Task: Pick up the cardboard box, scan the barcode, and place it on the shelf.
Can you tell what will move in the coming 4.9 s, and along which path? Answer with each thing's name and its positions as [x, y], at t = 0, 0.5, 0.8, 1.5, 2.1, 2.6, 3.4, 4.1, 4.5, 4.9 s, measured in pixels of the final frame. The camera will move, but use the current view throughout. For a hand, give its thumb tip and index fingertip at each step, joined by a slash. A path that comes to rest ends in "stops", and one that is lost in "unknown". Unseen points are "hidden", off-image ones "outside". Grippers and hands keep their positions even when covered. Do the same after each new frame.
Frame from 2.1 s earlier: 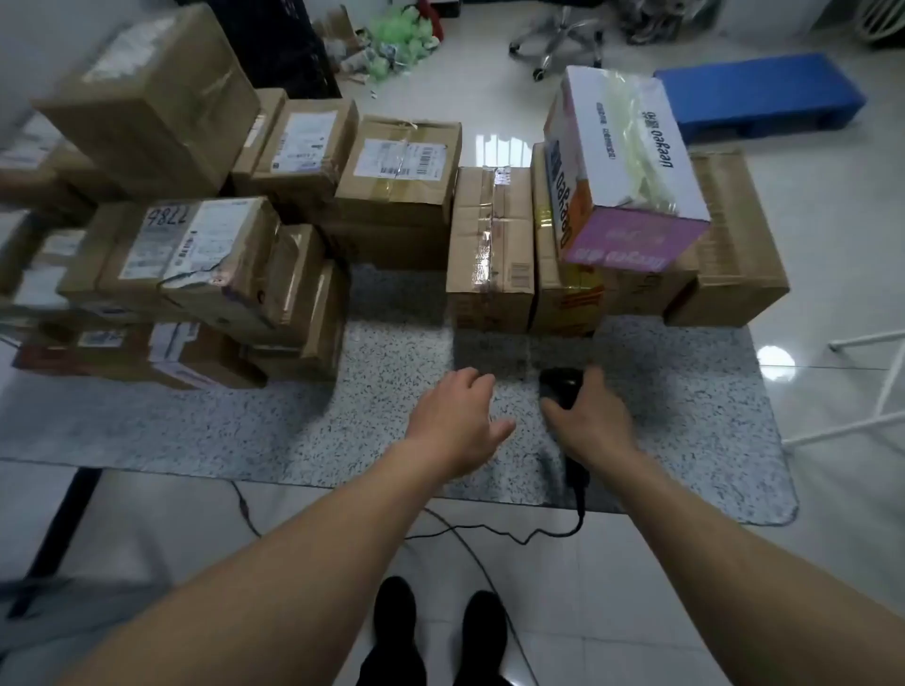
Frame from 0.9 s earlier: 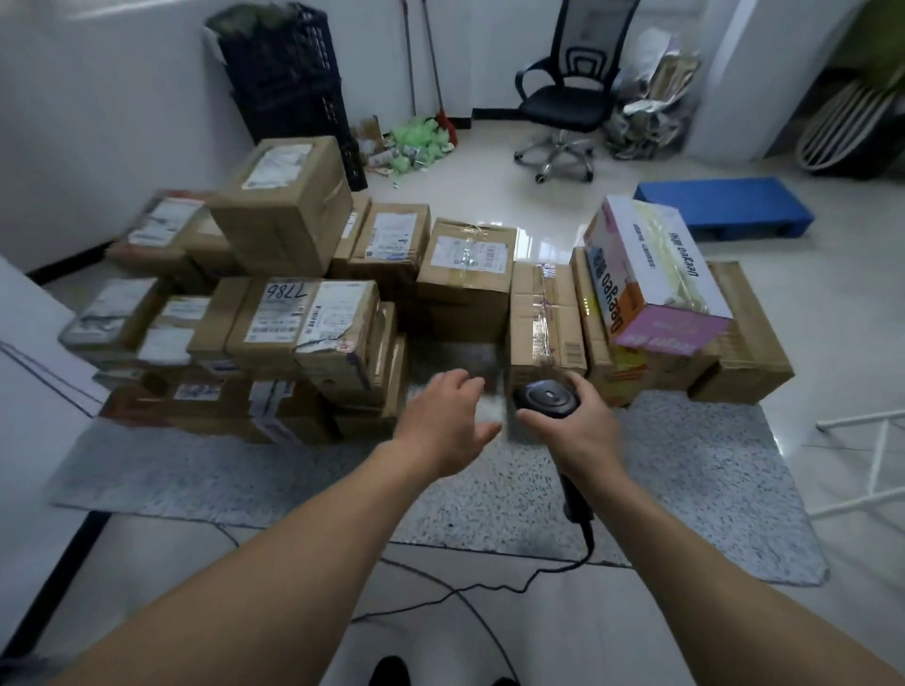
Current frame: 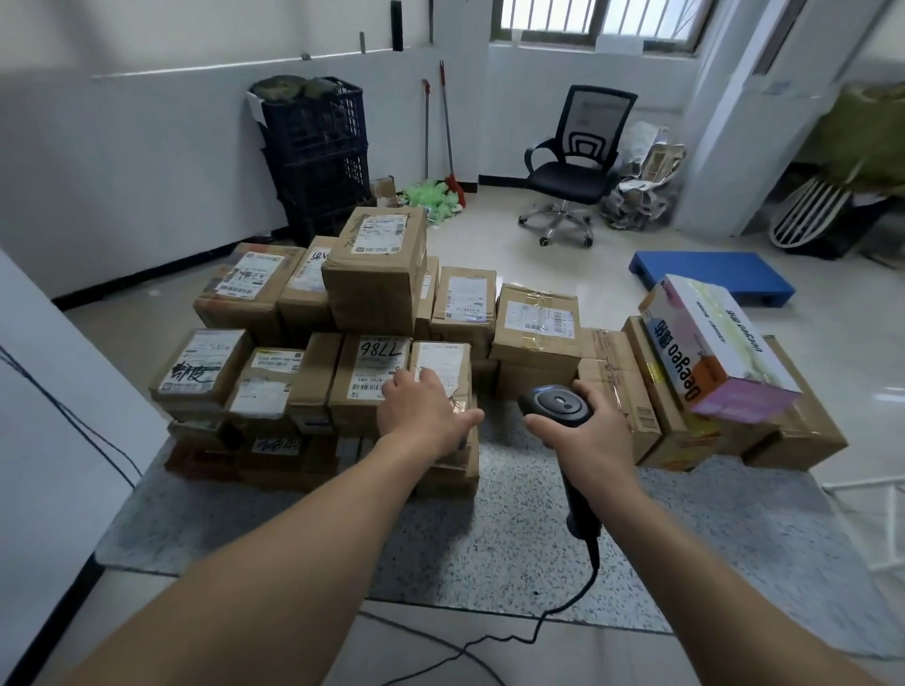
black barcode scanner: [559, 409] [584, 414] [629, 442] [648, 539] [673, 555] [675, 567] [689, 551] [702, 553] [703, 551] [695, 545]
small cardboard box with torn white label: [441, 376] [469, 382] [539, 422] [532, 512] [575, 556] [570, 525] [550, 494] [534, 484] [524, 484] [522, 483]
left hand: [481, 408]/[426, 372] [493, 418]/[449, 375] [562, 478]/[519, 426] [548, 564]/[500, 499] [570, 601]/[550, 556] [573, 557]/[542, 502] [546, 525]/[524, 458] [528, 520]/[509, 450] [519, 522]/[499, 450] [523, 522]/[498, 452]
right hand: [522, 420]/[569, 379] [548, 425]/[591, 384] [599, 455]/[637, 410] [625, 555]/[650, 502] [652, 574]/[674, 516] [656, 599]/[663, 530] [668, 596]/[663, 520] [692, 607]/[669, 506] [690, 605]/[671, 505] [692, 604]/[659, 484]

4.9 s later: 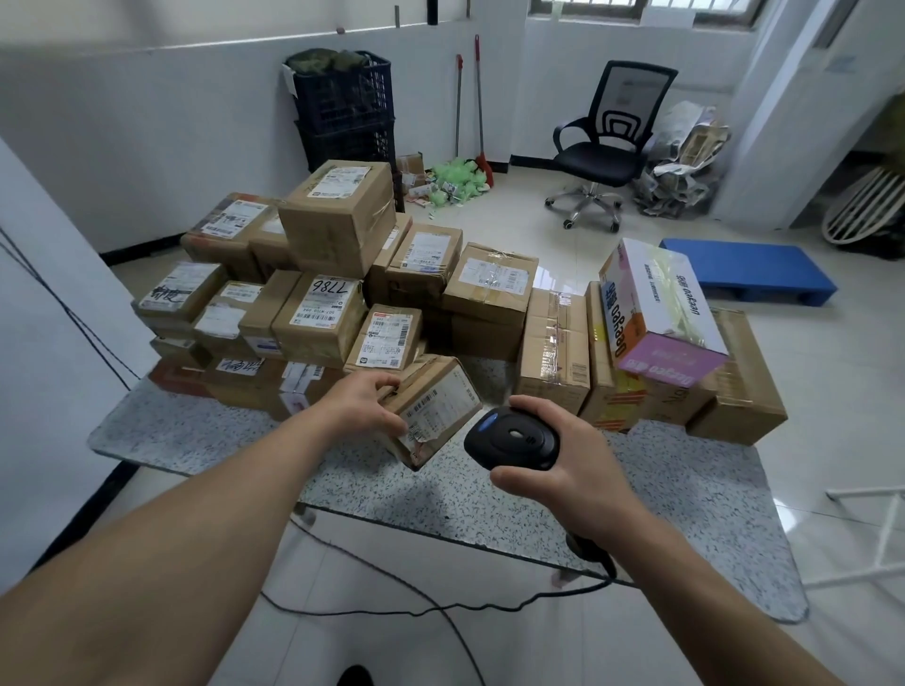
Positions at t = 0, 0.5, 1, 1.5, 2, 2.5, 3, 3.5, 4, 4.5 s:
black barcode scanner: [515, 441] [505, 438] [490, 428] [383, 434] outside outside hidden hidden hidden hidden
small cardboard box with torn white label: [430, 409] [427, 407] [416, 404] [321, 396] outside outside hidden hidden hidden hidden
left hand: [409, 433]/[406, 376] [396, 432]/[403, 375] [390, 433]/[397, 376] [293, 444]/[290, 378] outside outside unknown
right hand: [490, 481]/[505, 394] [481, 477]/[492, 400] [465, 467]/[481, 385] [356, 483]/[373, 388] outside outside unknown

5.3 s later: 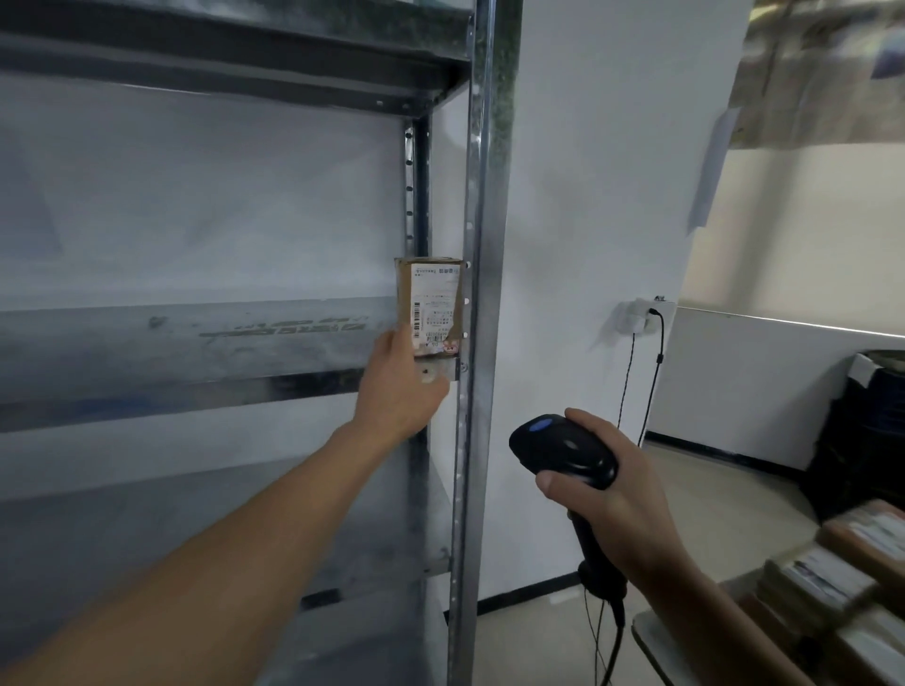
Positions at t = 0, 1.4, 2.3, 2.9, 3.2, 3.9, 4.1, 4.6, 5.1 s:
black barcode scanner: [567, 453] outside outside outside outside outside outside outside outside
left hand: [442, 379]/[424, 324] outside outside outside outside outside outside outside outside
right hand: [540, 489]/[560, 415] outside outside outside outside outside outside outside outside

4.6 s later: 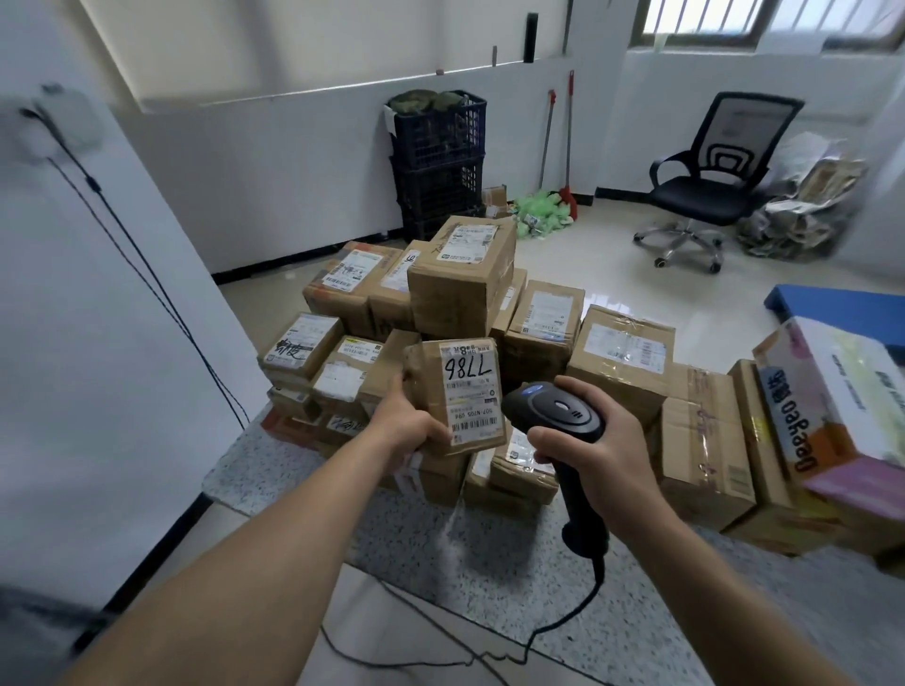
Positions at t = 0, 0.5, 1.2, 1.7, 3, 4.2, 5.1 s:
black barcode scanner: [556, 414] [538, 426] [455, 449] [294, 499] outside outside hidden
cardboard box marked 7786: [457, 393] [426, 390] [340, 391] [205, 416] outside outside hidden
left hand: [449, 441]/[419, 374] [428, 442]/[385, 372] [356, 446]/[318, 372] [239, 476]/[193, 372] outside outside unknown
right hand: [530, 443]/[550, 377] [516, 466]/[526, 383] [418, 504]/[450, 396] [227, 579]/[309, 435] outside/[38, 498] outside unknown

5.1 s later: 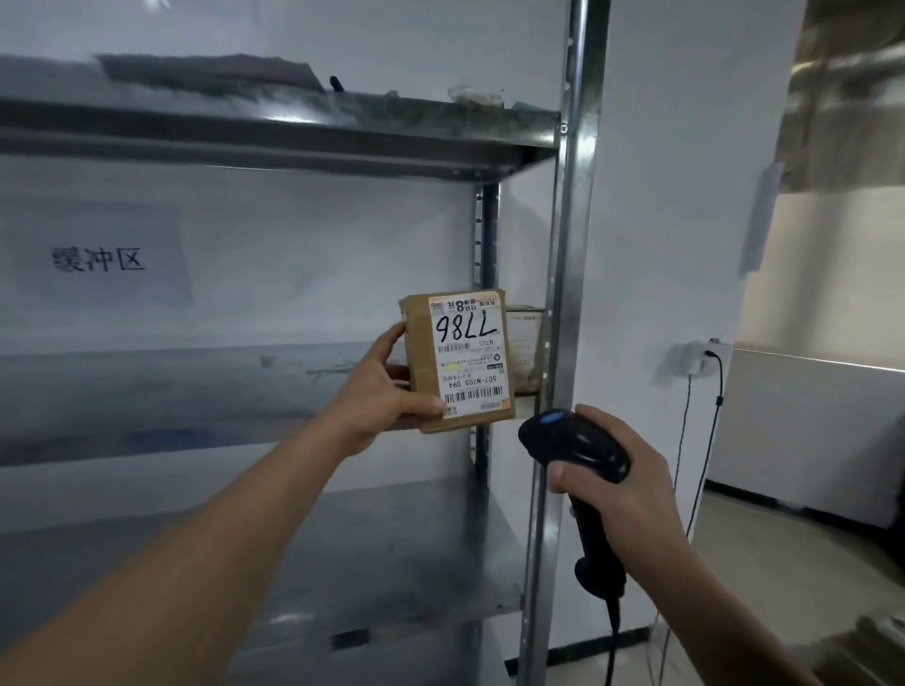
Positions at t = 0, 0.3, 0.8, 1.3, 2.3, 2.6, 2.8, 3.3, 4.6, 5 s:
black barcode scanner: [577, 446] [503, 400] [514, 401] [536, 416] [888, 539] outside outside outside outside outside
cardboard box marked 7786: [460, 359] [404, 334] [432, 349] [448, 348] stops
left hand: [440, 416]/[412, 325] [385, 383]/[363, 305] [416, 392]/[395, 312] [429, 391]/[407, 316] [671, 473]/[636, 433] [861, 564]/[811, 516] outside outside outside outside
right hand: [550, 475]/[564, 412] [468, 416]/[501, 367] [486, 419]/[511, 377] [506, 435]/[531, 390] [845, 557]/[870, 492] outside outside outside outside outside

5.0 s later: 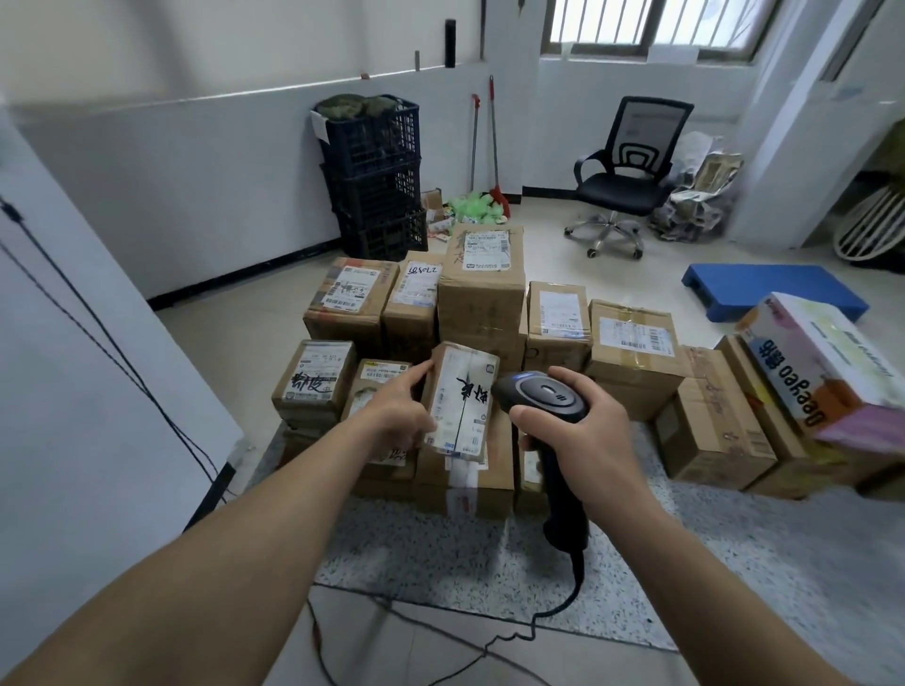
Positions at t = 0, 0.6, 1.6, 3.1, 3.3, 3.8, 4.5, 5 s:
black barcode scanner: [543, 399] [596, 474] [579, 559] hidden hidden hidden hidden hidden
narrow cardboard box with handwritten characters and a line on its label: [460, 402] [496, 431] [429, 476] hidden hidden hidden hidden hidden
left hand: [432, 432]/[432, 359] [461, 456]/[464, 391] [380, 496]/[399, 430] unknown
right hand: [510, 417]/[538, 368] [565, 529]/[576, 415] [546, 641]/[546, 477] unknown

